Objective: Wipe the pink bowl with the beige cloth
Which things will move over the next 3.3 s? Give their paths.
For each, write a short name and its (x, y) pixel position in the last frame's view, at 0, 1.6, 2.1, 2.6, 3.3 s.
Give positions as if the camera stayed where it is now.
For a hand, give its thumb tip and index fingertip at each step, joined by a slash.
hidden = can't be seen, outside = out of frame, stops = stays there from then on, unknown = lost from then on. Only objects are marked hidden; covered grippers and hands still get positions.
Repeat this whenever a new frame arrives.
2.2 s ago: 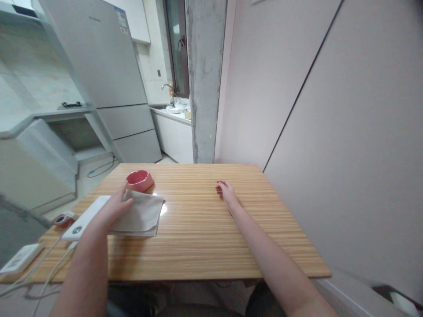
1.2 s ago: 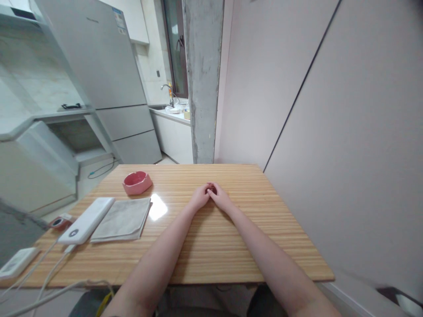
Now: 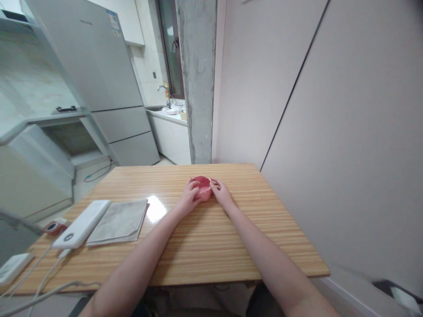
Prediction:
pink bowl: (202, 188) (201, 189) (203, 188) (195, 183) (196, 184)
beige cloth: (120, 221) (211, 173) (207, 190) (200, 191) (202, 192)
left hand: (204, 200)/(202, 197) (196, 185)/(194, 184) (201, 184)/(197, 179) (192, 178)/(188, 173) (195, 180)/(191, 173)
right hand: (210, 183)/(210, 179) (212, 187)/(207, 179) (202, 201)/(202, 193) (199, 198)/(191, 193) (199, 198)/(193, 188)

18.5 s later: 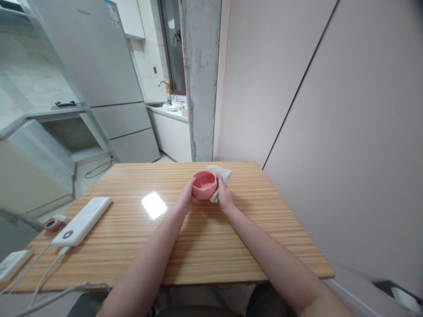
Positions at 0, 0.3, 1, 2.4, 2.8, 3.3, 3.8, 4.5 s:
pink bowl: (204, 185) (208, 184) (207, 186) (207, 187) (205, 184) (206, 185) (188, 177) (253, 171)
beige cloth: (220, 178) (223, 178) (220, 178) (221, 179) (221, 185) (221, 185) (201, 205) (204, 202)
right hand: (218, 176)/(211, 178) (222, 176)/(214, 178) (224, 173)/(215, 178) (222, 174)/(213, 177) (218, 175)/(208, 177) (218, 178)/(212, 177) (204, 185)/(203, 183) (243, 175)/(249, 176)

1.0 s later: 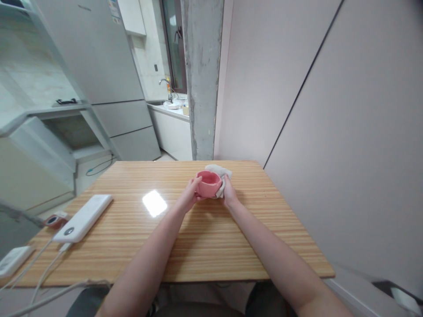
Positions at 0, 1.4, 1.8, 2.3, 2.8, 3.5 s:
pink bowl: (208, 184) (208, 185) (206, 182) (207, 183) (189, 175) (254, 169)
beige cloth: (221, 177) (222, 178) (222, 183) (222, 183) (202, 204) (204, 200)
left hand: (202, 177)/(203, 177) (202, 177)/(205, 177) (201, 177)/(201, 175) (198, 175)/(196, 176) (179, 173)/(181, 171) (218, 209)/(215, 201)
right hand: (225, 171)/(216, 176) (223, 173)/(214, 176) (219, 173)/(209, 175) (219, 176)/(213, 175) (205, 183)/(204, 181) (244, 174)/(250, 175)

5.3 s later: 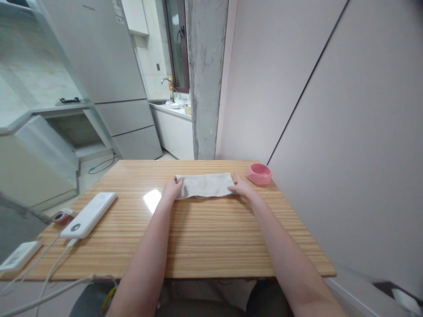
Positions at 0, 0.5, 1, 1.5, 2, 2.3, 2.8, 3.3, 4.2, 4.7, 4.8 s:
beige cloth: (206, 186) (205, 185) (205, 184) (204, 184) (204, 184) (204, 187) (205, 188) (226, 199) (277, 211) stops
left hand: (182, 181)/(180, 183) (182, 182)/(180, 184) (178, 181)/(177, 185) (200, 187)/(199, 180) (181, 185)/(180, 185) (194, 179)/(195, 175) (218, 192)/(217, 189) (201, 184)/(200, 181) unknown
right hand: (227, 187)/(229, 175) (231, 188)/(232, 183) (233, 187)/(231, 184) (214, 187)/(216, 178) (223, 186)/(224, 181) (218, 186)/(214, 180) (218, 180)/(217, 171) (228, 201)/(229, 194) (203, 182)/(199, 178) (217, 176)/(215, 170) (241, 170)/(246, 161)

